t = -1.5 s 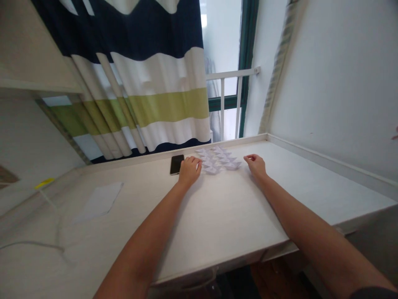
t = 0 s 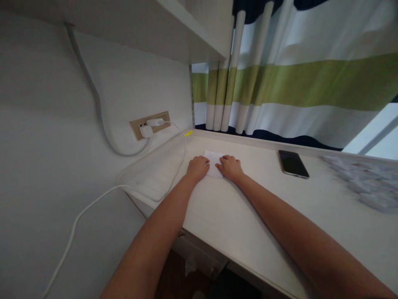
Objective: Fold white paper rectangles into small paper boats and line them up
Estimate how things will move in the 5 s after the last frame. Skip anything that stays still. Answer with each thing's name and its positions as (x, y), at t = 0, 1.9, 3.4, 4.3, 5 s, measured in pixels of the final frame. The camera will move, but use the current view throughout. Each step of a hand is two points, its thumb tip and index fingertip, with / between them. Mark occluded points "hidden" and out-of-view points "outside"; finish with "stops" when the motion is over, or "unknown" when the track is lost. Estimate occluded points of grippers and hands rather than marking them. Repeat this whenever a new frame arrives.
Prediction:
white paper sheet: (213, 164) (370, 217) outside outside (388, 232)
left hand: (208, 164)/(209, 162) (312, 196)/(303, 193) (335, 208)/(321, 202) (337, 211)/(322, 208) (325, 202)/(313, 203)
right hand: (216, 164)/(219, 162) (355, 211)/(353, 206) (354, 221)/(344, 210) (362, 220)/(349, 217) (362, 217)/(353, 217)

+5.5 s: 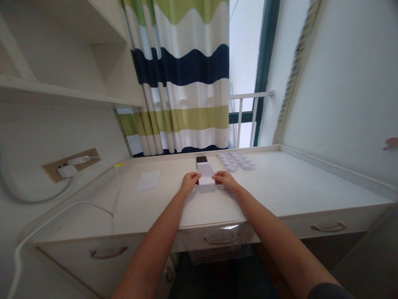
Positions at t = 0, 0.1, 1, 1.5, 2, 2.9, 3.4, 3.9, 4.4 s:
right hand: (211, 177)/(215, 179) (211, 177)/(214, 179) (211, 178)/(213, 178) (212, 175)/(215, 177) (214, 173)/(215, 174) (216, 170)/(217, 171) (216, 170)/(217, 171) (216, 169)/(217, 172) (212, 178)/(211, 176)

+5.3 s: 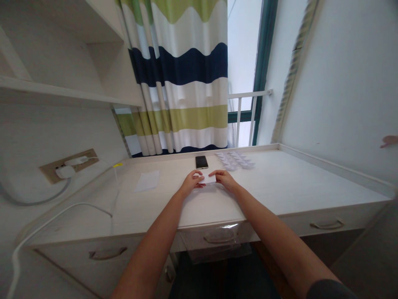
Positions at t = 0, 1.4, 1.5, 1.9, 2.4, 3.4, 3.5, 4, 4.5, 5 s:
white paper sheet: (207, 178) (206, 181) (206, 181) (206, 181) (205, 180) (205, 181) (205, 181) (206, 182) (208, 181) (208, 187)
left hand: (205, 177)/(202, 176) (206, 177)/(203, 179) (206, 177)/(203, 180) (206, 178)/(204, 180) (204, 176)/(204, 178) (204, 177)/(203, 180) (204, 177)/(203, 179) (205, 177)/(205, 180) (205, 176)/(205, 180) (208, 180)/(206, 185)

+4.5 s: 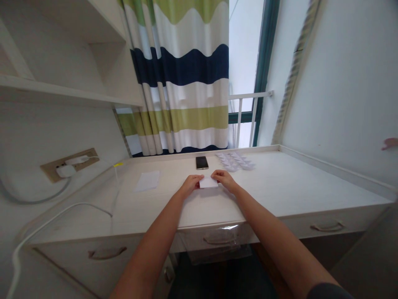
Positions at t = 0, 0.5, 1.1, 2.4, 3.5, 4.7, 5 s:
white paper sheet: (208, 182) (209, 187) (210, 185) (210, 185) (205, 184) (199, 183) (199, 183)
left hand: (206, 177)/(206, 181) (208, 180)/(206, 185) (208, 181)/(206, 183) (211, 182)/(208, 182) (203, 176)/(202, 178) (199, 173)/(200, 175) (199, 172)/(198, 174)
right hand: (211, 177)/(213, 179) (210, 180)/(211, 182) (212, 174)/(214, 180) (210, 175)/(211, 176) (209, 178)/(210, 177) (206, 180)/(201, 178) (205, 182)/(200, 180)

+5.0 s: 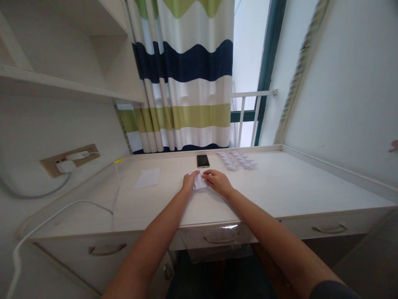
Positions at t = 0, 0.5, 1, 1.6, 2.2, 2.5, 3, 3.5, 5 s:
white paper sheet: (200, 181) (200, 180) (206, 180) (207, 181) (209, 182) (207, 180) (206, 178) (203, 176) (211, 182)
left hand: (200, 171)/(199, 172) (204, 171)/(203, 171) (209, 180)/(207, 169) (210, 181)/(209, 176) (211, 182)/(211, 177) (210, 181)/(209, 175) (207, 177)/(205, 173) (204, 174)/(203, 171) (209, 176)/(211, 172)
right hand: (206, 181)/(201, 178) (207, 178)/(202, 174) (208, 174)/(207, 174) (210, 173)/(209, 176) (211, 173)/(211, 176) (209, 174)/(211, 178) (210, 174)/(211, 179) (209, 174)/(209, 177) (212, 173)/(214, 177)

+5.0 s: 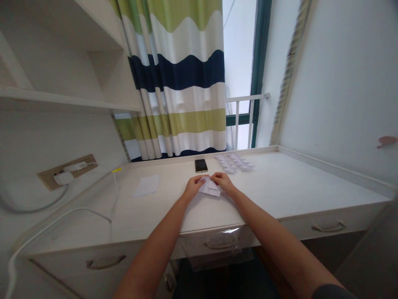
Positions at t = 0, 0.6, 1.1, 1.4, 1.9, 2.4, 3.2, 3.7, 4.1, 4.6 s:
left hand: (207, 181)/(209, 177) (211, 186)/(209, 183) (211, 188)/(210, 190) (211, 189)/(210, 191) (211, 187)/(209, 192) (210, 184)/(209, 191) (207, 181)/(207, 187) (210, 185)/(207, 190) (209, 185)/(206, 189) (208, 182)/(205, 189)

